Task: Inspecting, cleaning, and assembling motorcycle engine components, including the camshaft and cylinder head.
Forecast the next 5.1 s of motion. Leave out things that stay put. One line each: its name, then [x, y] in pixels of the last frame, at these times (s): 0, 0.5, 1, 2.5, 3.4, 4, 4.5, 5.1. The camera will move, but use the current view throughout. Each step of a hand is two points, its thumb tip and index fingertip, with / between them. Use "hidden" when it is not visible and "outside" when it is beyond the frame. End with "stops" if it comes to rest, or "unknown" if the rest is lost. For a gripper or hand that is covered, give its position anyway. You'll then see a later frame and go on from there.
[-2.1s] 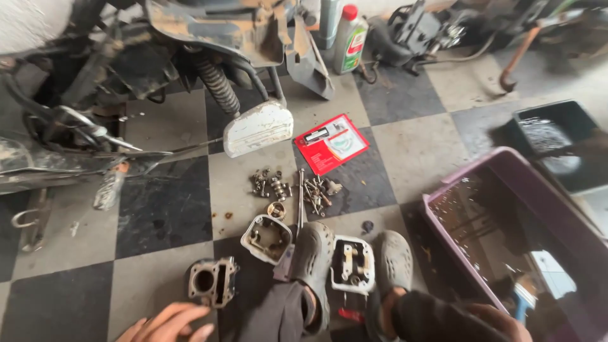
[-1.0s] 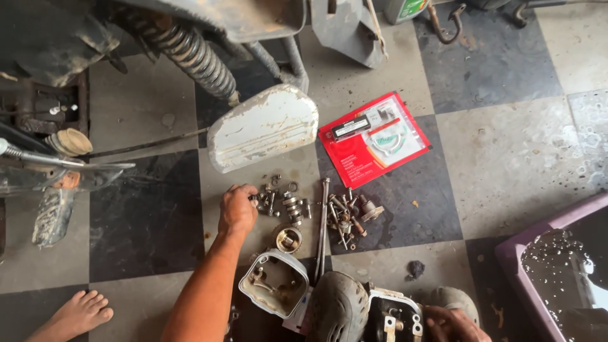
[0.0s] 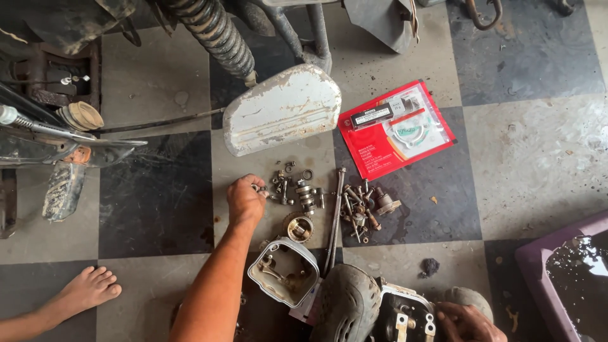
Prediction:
silver cylinder head: [407, 316] [407, 317] [409, 319] [409, 318] [467, 314] stops
round metal valve spring retainer: [257, 189] [251, 188] [245, 185] hidden hidden [464, 238] [464, 235] [486, 242]
left hand: [259, 193]/[261, 185] [255, 188]/[257, 181] [253, 184]/[250, 175] [270, 176]/[268, 164] [469, 241]/[474, 241] [458, 239]/[475, 225] [465, 239]/[480, 220] [491, 253]/[496, 224]
right hand: [439, 311]/[443, 305] [439, 311]/[442, 303] [441, 311]/[444, 304] [442, 315]/[445, 305] [481, 246]/[476, 236] [519, 252]/[523, 251] [527, 266]/[523, 253] [549, 271]/[556, 267]

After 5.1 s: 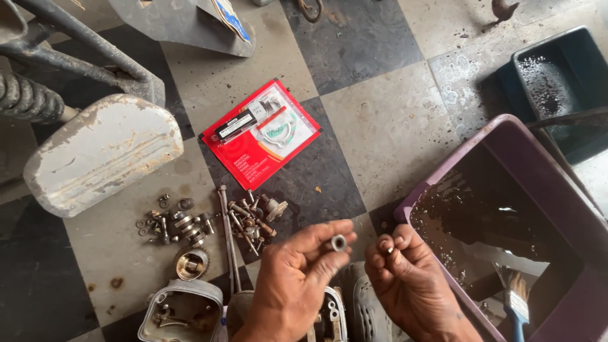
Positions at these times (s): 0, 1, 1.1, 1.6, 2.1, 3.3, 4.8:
round metal valve spring retainer: [338, 243] [367, 277] [367, 277] [365, 278] [343, 260] [354, 240] [357, 246]
left hand: [343, 253]/[345, 221] [360, 290]/[360, 219] [359, 292]/[359, 221] [360, 288]/[360, 223] [342, 273]/[339, 224] [351, 250]/[330, 191] [353, 257]/[338, 204]
right hand: [394, 252]/[399, 245] [373, 278]/[398, 293] [373, 285]/[399, 297] [458, 242]/[451, 246] [384, 250]/[358, 242] [371, 238]/[374, 231] [367, 249]/[400, 226]

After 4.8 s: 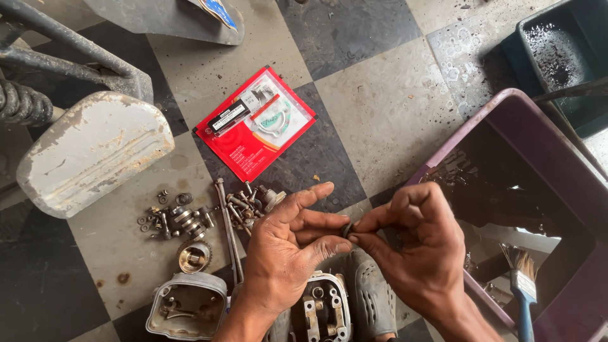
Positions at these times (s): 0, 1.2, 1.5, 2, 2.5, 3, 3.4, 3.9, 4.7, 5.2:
silver cylinder head: [321, 307] [312, 306] [313, 303] [308, 268] [310, 269] [306, 269] [310, 267] [311, 264] [309, 259] [309, 267]
round metal valve spring retainer: [348, 230] [395, 256] [406, 254] [411, 256] [358, 279] [319, 288] [318, 288] [320, 283] [320, 283] hidden
left hand: [344, 240]/[329, 188] [297, 338]/[335, 272] [301, 326]/[338, 264] [303, 303]/[329, 237] [302, 306]/[331, 233] [298, 286]/[328, 222] [302, 290]/[323, 226] [312, 306]/[306, 222] [315, 283]/[299, 235] [308, 288]/[297, 238]
right hand: [359, 232]/[392, 208] [396, 260]/[393, 250] [409, 257]/[407, 249] [413, 258]/[411, 250] [360, 280]/[359, 275] [330, 292]/[326, 284] [326, 294]/[333, 293] [339, 282]/[351, 282] [324, 291]/[344, 267] [323, 289]/[336, 241]

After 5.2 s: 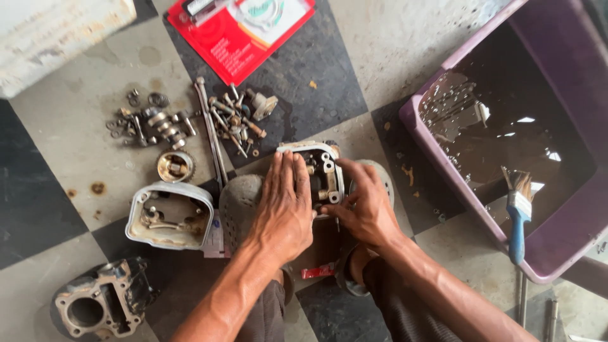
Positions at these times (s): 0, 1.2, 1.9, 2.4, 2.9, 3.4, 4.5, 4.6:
left hand: [307, 210]/[296, 155] [316, 205]/[310, 138] [319, 203]/[308, 141] [310, 204]/[307, 141] [316, 204]/[308, 141] [311, 204]/[308, 142] [318, 206]/[311, 142] [317, 205]/[312, 142]
right hand: [323, 210]/[339, 161] [329, 202]/[338, 148] [329, 204]/[336, 151] [327, 206]/[334, 150] [327, 207]/[335, 150] [326, 207]/[334, 150] [332, 204]/[339, 150] [333, 204]/[341, 149]

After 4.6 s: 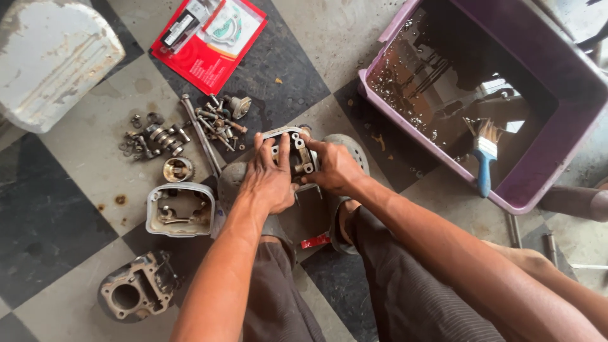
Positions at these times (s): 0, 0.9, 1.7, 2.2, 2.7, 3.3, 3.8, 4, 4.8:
left hand: [294, 187]/[280, 131] [297, 187]/[279, 134] [291, 186]/[260, 133] [287, 186]/[269, 139] [287, 188]/[272, 141] [304, 199]/[264, 132] [312, 173]/[278, 139] [299, 186]/[313, 137] [301, 174]/[314, 152]
right hand: [306, 182]/[305, 133] [300, 177]/[307, 139] [298, 176]/[305, 134] [300, 178]/[311, 143] [300, 177]/[313, 144] [308, 185]/[308, 144] [343, 143]/[342, 125] [326, 146]/[322, 122] [298, 178]/[296, 130]

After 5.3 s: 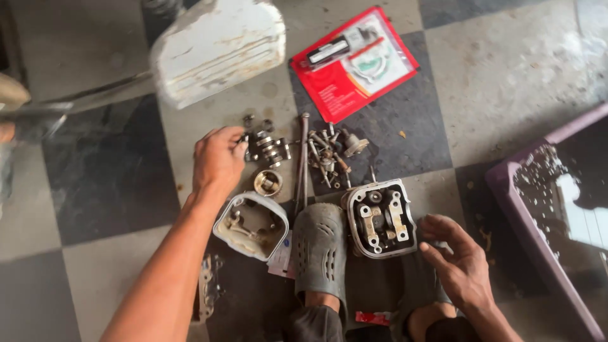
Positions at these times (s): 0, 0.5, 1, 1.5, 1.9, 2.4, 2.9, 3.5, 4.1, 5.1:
dark coiled valve spring: [267, 124] [318, 175] [387, 243] [391, 242] hidden hidden hidden hidden hidden hidden
left hand: [240, 142]/[236, 129] [321, 151]/[316, 143] [390, 261]/[391, 251] [392, 247]/[358, 187] [382, 253]/[373, 179] [378, 248]/[381, 178] [379, 268]/[381, 179] [239, 139]/[228, 127] [233, 158]/[222, 130] [202, 156]/[194, 141]
right hand: [423, 248]/[427, 221] [425, 241]/[427, 218] [425, 244]/[427, 225] [415, 258]/[432, 200] [400, 274]/[406, 187] [404, 265]/[416, 189] [391, 276]/[421, 195] [388, 277]/[421, 202] [402, 222]/[396, 179] [364, 218]/[362, 191]

